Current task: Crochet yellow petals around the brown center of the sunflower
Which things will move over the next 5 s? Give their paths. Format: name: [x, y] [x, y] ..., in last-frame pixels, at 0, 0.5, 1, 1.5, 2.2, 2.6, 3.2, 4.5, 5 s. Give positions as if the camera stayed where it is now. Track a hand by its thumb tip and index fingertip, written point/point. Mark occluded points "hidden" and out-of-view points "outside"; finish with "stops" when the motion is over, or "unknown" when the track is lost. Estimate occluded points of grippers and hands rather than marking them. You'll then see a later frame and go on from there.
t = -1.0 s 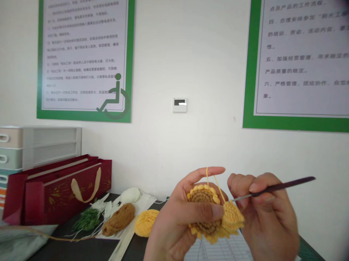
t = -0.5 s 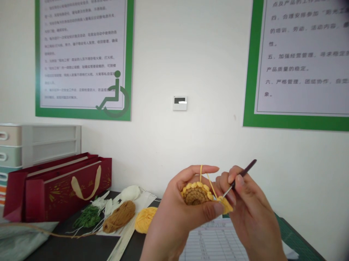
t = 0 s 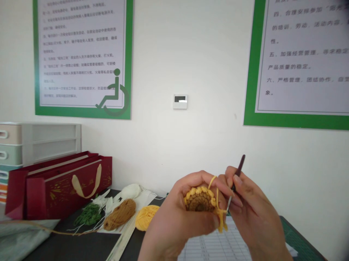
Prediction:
crocheted sunflower with yellow working yarn: [203, 203] [197, 189] [199, 194] [205, 197] [203, 198] [206, 201] [212, 197] [207, 189] [212, 200]
crochet hook with dark purple handle: [236, 181] [250, 193] [271, 212] [255, 177] [288, 205] [252, 239] [251, 216] [245, 175] [248, 177]
left hand: [229, 230]/[230, 196] [224, 184]/[196, 150] [220, 182]/[197, 154] [225, 187]/[207, 160] [225, 192]/[208, 165] [224, 188]/[207, 160] [229, 187]/[208, 160] [224, 184]/[203, 149] [215, 173]/[207, 151]
right hand: [232, 174]/[229, 190] [220, 184]/[222, 185] [225, 191]/[231, 189] [246, 177]/[242, 181] [246, 198]/[239, 197] [222, 205]/[219, 211] [237, 193]/[234, 199] [235, 170]/[229, 181] [238, 182]/[231, 183]

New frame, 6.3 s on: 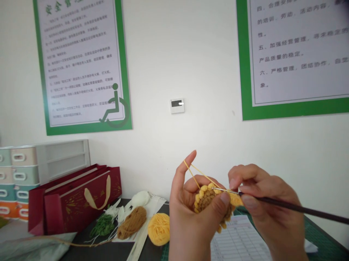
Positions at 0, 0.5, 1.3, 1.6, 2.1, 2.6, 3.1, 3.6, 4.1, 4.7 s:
crocheted sunflower with yellow working yarn: [214, 203] [213, 199] [218, 215] [224, 215] [224, 216] [215, 200] [218, 197] [229, 200] [228, 198] [222, 192]
crochet hook with dark purple handle: [278, 204] [249, 206] [249, 208] [285, 197] [269, 180] [242, 176] [226, 157] [218, 159] [216, 156] [206, 153]
left hand: [234, 189]/[190, 153] [224, 181]/[189, 155] [232, 192]/[208, 161] [243, 203]/[211, 151] [256, 238]/[229, 162] [230, 183]/[210, 152] [216, 172]/[200, 153] [226, 179]/[212, 158] [222, 177]/[205, 156] [212, 173]/[195, 155]
right hand: [240, 196]/[241, 196] [233, 199]/[228, 196] [234, 199]/[235, 201] [268, 201]/[262, 199] [266, 177]/[257, 190] [228, 173]/[229, 183] [223, 176]/[224, 174] [223, 172]/[222, 170] [221, 172]/[222, 177] [222, 171]/[222, 175]

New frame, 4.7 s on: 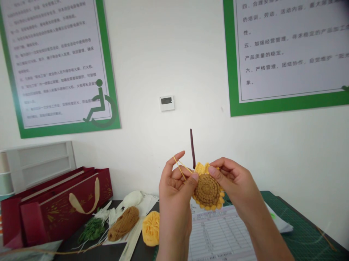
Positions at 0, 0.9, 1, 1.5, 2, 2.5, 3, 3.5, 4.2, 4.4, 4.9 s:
crocheted sunflower with yellow working yarn: [207, 188] [206, 186] [207, 187] [212, 195] [214, 209] [215, 208] [209, 228] [208, 226] [208, 232] [208, 230] [208, 225]
crochet hook with dark purple handle: [193, 151] [195, 150] [194, 150] [195, 149] [214, 159] [224, 175] [223, 199] [220, 201] [220, 203] [221, 202] [224, 202]
left hand: [198, 171]/[182, 153] [199, 169]/[185, 153] [199, 169]/[184, 152] [200, 174]/[182, 153] [213, 183]/[198, 159] [210, 181]/[207, 171] [207, 208]/[202, 188] [210, 217]/[197, 185] [184, 191]/[187, 189] [192, 196]/[192, 188] [208, 211]/[207, 197]
right hand: [208, 168]/[208, 171] [205, 164]/[205, 171] [205, 164]/[205, 169] [213, 166]/[210, 168] [204, 177]/[205, 180] [212, 181]/[209, 178] [211, 205]/[211, 205] [212, 204]/[213, 207] [209, 207]/[210, 211] [209, 206]/[210, 210] [210, 207]/[211, 208]

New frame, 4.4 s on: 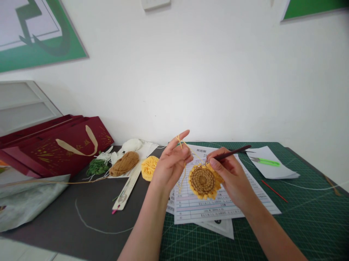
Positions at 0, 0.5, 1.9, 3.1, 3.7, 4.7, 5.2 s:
crocheted sunflower with yellow working yarn: [204, 181] [205, 177] [212, 178] [211, 182] [213, 181] [212, 179] [209, 180]
crochet hook with dark purple handle: [227, 154] [230, 154] [234, 157] [234, 157] [235, 156] [240, 159] [243, 154]
left hand: [188, 147]/[189, 138] [209, 164]/[208, 148] [219, 172]/[214, 156] [211, 171]/[211, 151] [212, 168]/[210, 149] [212, 164]/[207, 148] [211, 162]/[209, 151]
right hand: [210, 159]/[210, 162] [211, 159]/[211, 160] [214, 163]/[216, 162] [215, 162]/[217, 161] [218, 160]/[219, 161] [220, 160]/[221, 160] [228, 158]/[228, 158]

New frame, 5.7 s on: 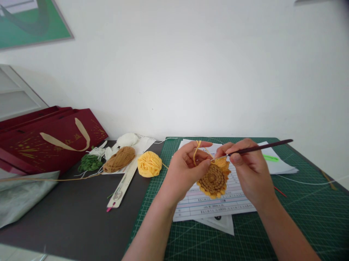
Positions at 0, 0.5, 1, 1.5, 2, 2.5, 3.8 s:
crocheted sunflower with yellow working yarn: [213, 178] [211, 179] [210, 178] [209, 175] [212, 172] [213, 169] [210, 171]
crochet hook with dark purple handle: [252, 149] [248, 146] [258, 152] [261, 172] [254, 193] [259, 180] [232, 142]
left hand: [216, 161]/[213, 147] [217, 160]/[214, 150] [215, 161]/[215, 152] [214, 159]/[211, 149] [212, 157]/[208, 148] [212, 157]/[208, 146] [208, 153]/[208, 149]
right hand: [230, 154]/[230, 154] [230, 152]/[228, 154] [228, 159]/[226, 162] [223, 163]/[220, 168] [220, 166]/[215, 170] [223, 164]/[221, 164] [213, 151]/[215, 154]

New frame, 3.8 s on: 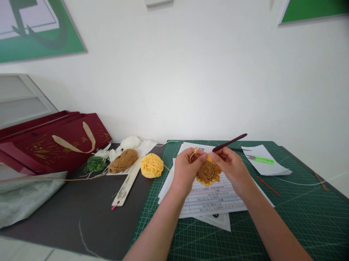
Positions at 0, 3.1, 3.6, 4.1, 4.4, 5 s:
crocheted sunflower with yellow working yarn: [208, 170] [204, 178] [203, 173] [205, 173] [204, 171] [207, 172]
crochet hook with dark purple handle: [227, 144] [226, 164] [224, 160] [227, 161] [222, 152] [232, 149]
right hand: [210, 152]/[212, 155] [207, 161]/[204, 155] [207, 159]/[205, 153] [205, 159]/[203, 152] [206, 157]/[204, 152] [215, 151]/[213, 157]

